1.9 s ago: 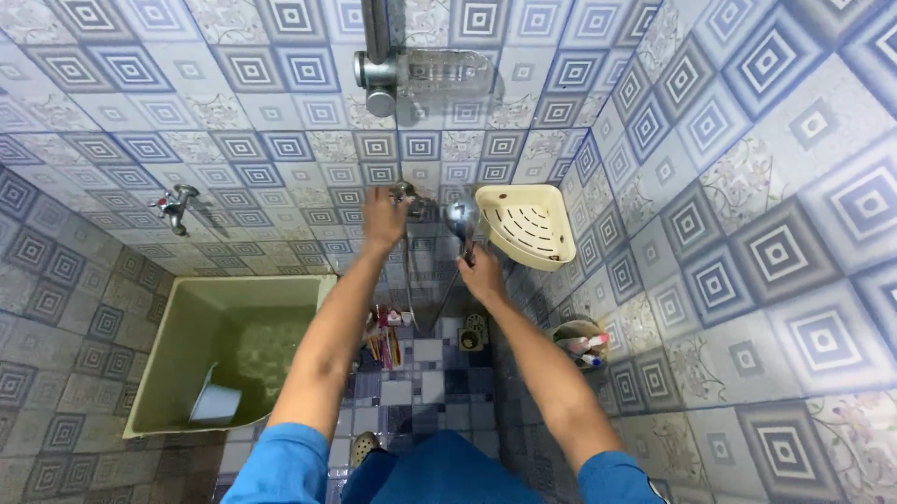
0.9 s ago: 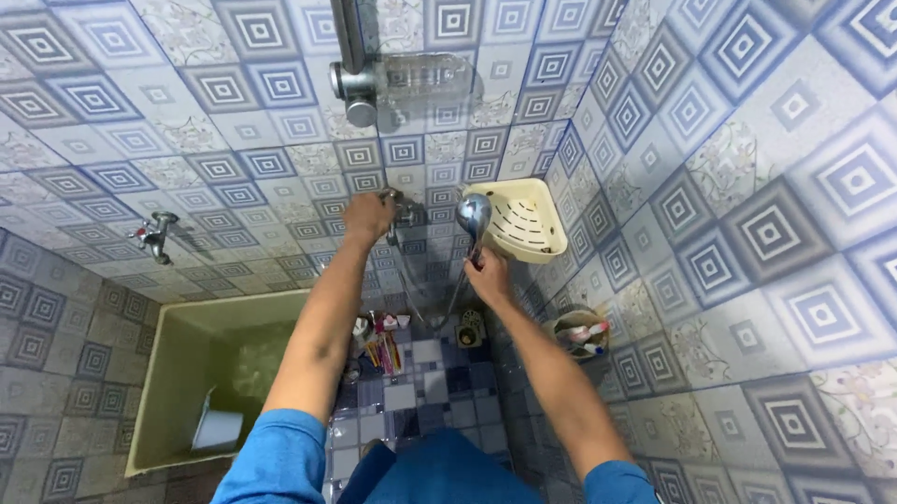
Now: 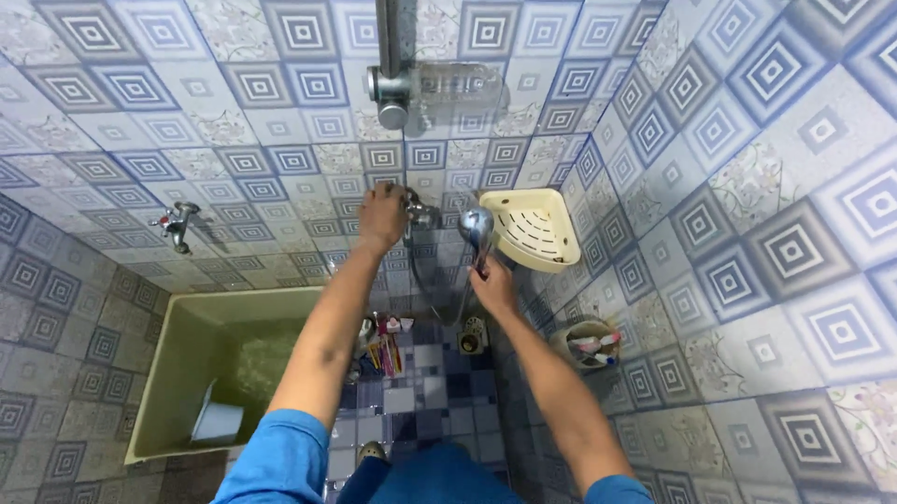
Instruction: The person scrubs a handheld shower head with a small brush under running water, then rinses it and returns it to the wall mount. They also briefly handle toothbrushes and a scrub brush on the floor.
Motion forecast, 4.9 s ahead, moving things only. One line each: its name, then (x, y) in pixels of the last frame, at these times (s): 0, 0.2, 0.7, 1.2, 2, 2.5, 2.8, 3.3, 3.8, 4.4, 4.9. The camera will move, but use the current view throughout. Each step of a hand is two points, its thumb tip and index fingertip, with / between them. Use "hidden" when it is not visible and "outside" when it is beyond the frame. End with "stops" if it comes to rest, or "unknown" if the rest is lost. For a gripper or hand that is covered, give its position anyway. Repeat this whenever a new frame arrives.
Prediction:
chrome handheld shower head with hose: (476, 228) (477, 224) (483, 226) (475, 226) (490, 232) (505, 236) (480, 212) (312, 93) outside outside outside
left hand: (409, 214)/(401, 193) (425, 231)/(423, 208) (415, 218)/(417, 213) (415, 215)/(413, 212) (422, 216)/(425, 203) (420, 219)/(422, 207) (421, 202)/(416, 201) (335, 120)/(327, 108) outside outside outside
right hand: (470, 268)/(476, 270) (468, 266)/(476, 269) (474, 265)/(482, 268) (469, 263)/(476, 269) (480, 269)/(483, 275) (489, 268)/(492, 271) (468, 256)/(478, 263) (366, 157)/(365, 120) outside (356, 15)/outside (385, 68)/(387, 49)

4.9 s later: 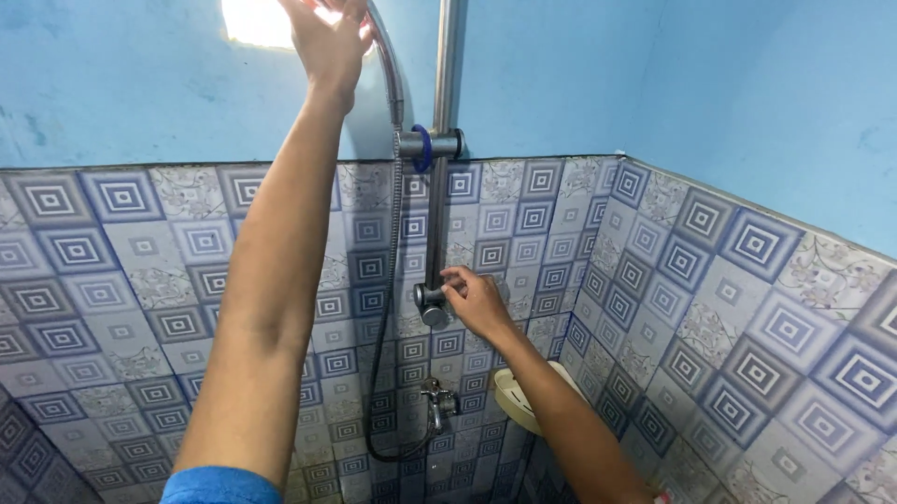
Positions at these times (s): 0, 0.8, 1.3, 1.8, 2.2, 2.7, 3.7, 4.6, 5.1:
chrome handheld shower head with hose: (378, 31) (368, 79) (418, 202) (497, 261) (487, 251) (484, 258) (476, 387) (477, 414) (454, 421)
left hand: outside (323, 28)/(352, 39) (434, 234)/(408, 175) (492, 286)/(498, 241) (466, 275)/(463, 234) (430, 332)/(427, 328) (415, 381)/(415, 378) (414, 402)/(429, 394) (422, 400)/(433, 389)
right hand: (444, 287)/(442, 275) (466, 298)/(462, 283) (521, 255)/(513, 244) (500, 264)/(508, 243) (494, 260)/(499, 228) (495, 268)/(502, 235) (487, 376)/(496, 379) (476, 435)/(485, 411) (470, 435)/(483, 412)

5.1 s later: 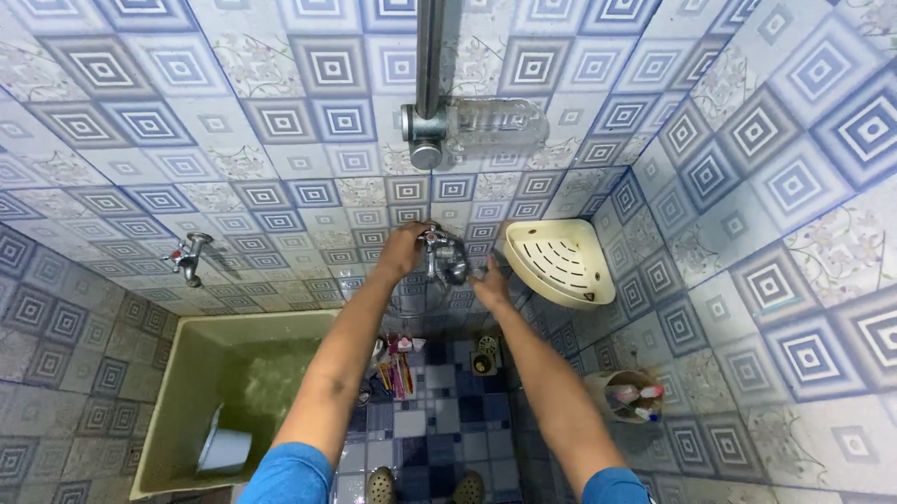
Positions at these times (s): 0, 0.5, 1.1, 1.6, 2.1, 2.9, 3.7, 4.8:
chrome handheld shower head with hose: (451, 266) (445, 273) (447, 275) (447, 281) (440, 292) (457, 272) (479, 271) (535, 254)
left hand: (419, 239)/(433, 229) (417, 239)/(429, 229) (413, 239)/(419, 230) (414, 243)/(416, 233) (412, 243)/(414, 232) (444, 203)/(451, 198) (354, 267)/(357, 261) (417, 263)/(415, 251)
right hand: (470, 276)/(490, 254) (476, 281)/(490, 258) (478, 282)/(491, 260) (478, 285)/(490, 261) (481, 287)/(491, 265) (471, 266)/(491, 243) (475, 278)/(477, 262) (524, 246)/(530, 243)

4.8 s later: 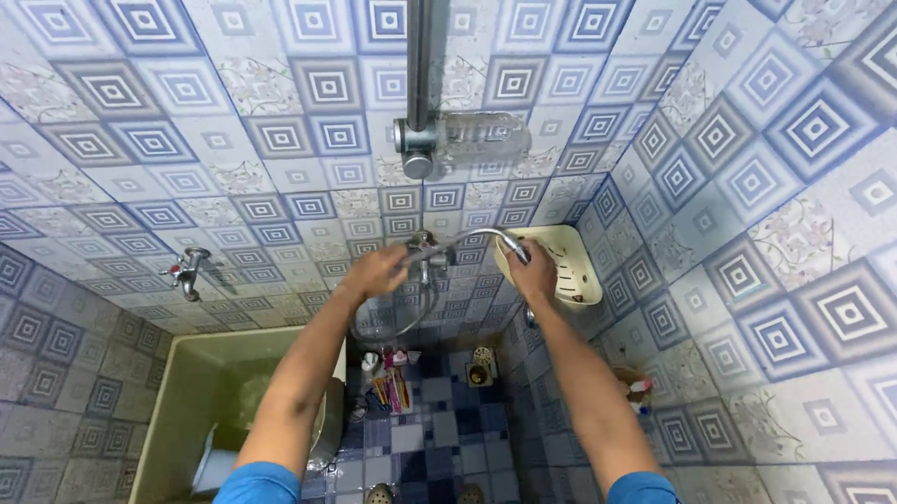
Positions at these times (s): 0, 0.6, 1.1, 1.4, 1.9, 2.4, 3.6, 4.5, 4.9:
chrome handheld shower head with hose: (521, 258) (519, 352) (455, 357) (443, 344) (429, 303) stops
left hand: (408, 269)/(406, 258) (403, 261)/(409, 257) (385, 271)/(393, 263) (386, 271)/(393, 263) (400, 285)/(402, 275) (391, 289)/(396, 283) (369, 420)/(371, 417) (331, 426)/(333, 429) (360, 462)/(362, 462)
right hand: (510, 249)/(516, 247) (483, 317)/(486, 293) (440, 308)/(441, 287) (435, 309)/(437, 302) (434, 296)/(436, 295) (433, 304)/(448, 282) (456, 376)/(452, 380) (445, 397)/(447, 412) (465, 423)/(463, 411)

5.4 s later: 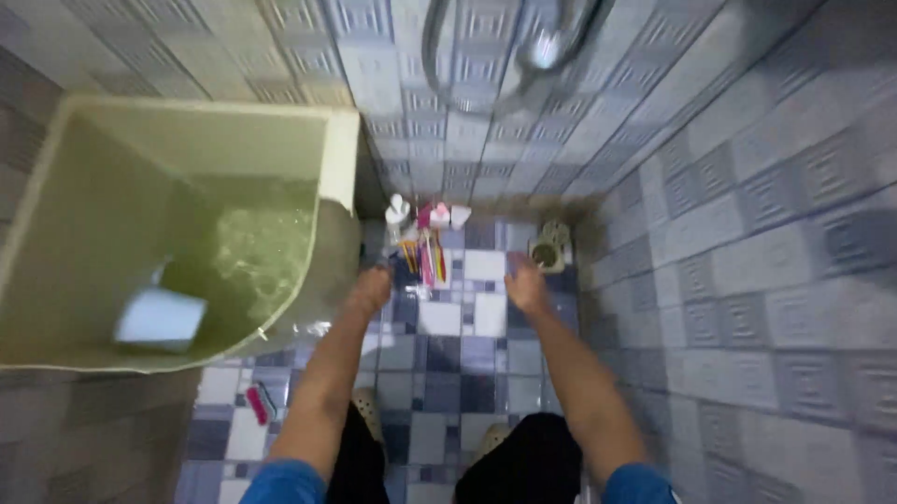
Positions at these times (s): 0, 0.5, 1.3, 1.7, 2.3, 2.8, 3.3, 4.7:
pink and teal scrub brush: (259, 403) (259, 403) (259, 403) (259, 403) (269, 398) (257, 410) (262, 402) (384, 348)
left hand: (388, 281)/(387, 281) (381, 269)/(382, 267) (394, 302)/(394, 297) (378, 340)/(377, 342) (288, 394)/(273, 383) (284, 412)/(250, 412) (286, 408)/(257, 401) (388, 351)/(381, 341)
right hand: (507, 271)/(507, 253) (491, 288)/(494, 268) (456, 291)/(463, 273) (424, 320)/(422, 303) (345, 377)/(338, 369) (327, 375)/(321, 365) (345, 361)/(341, 353) (408, 335)/(405, 337)

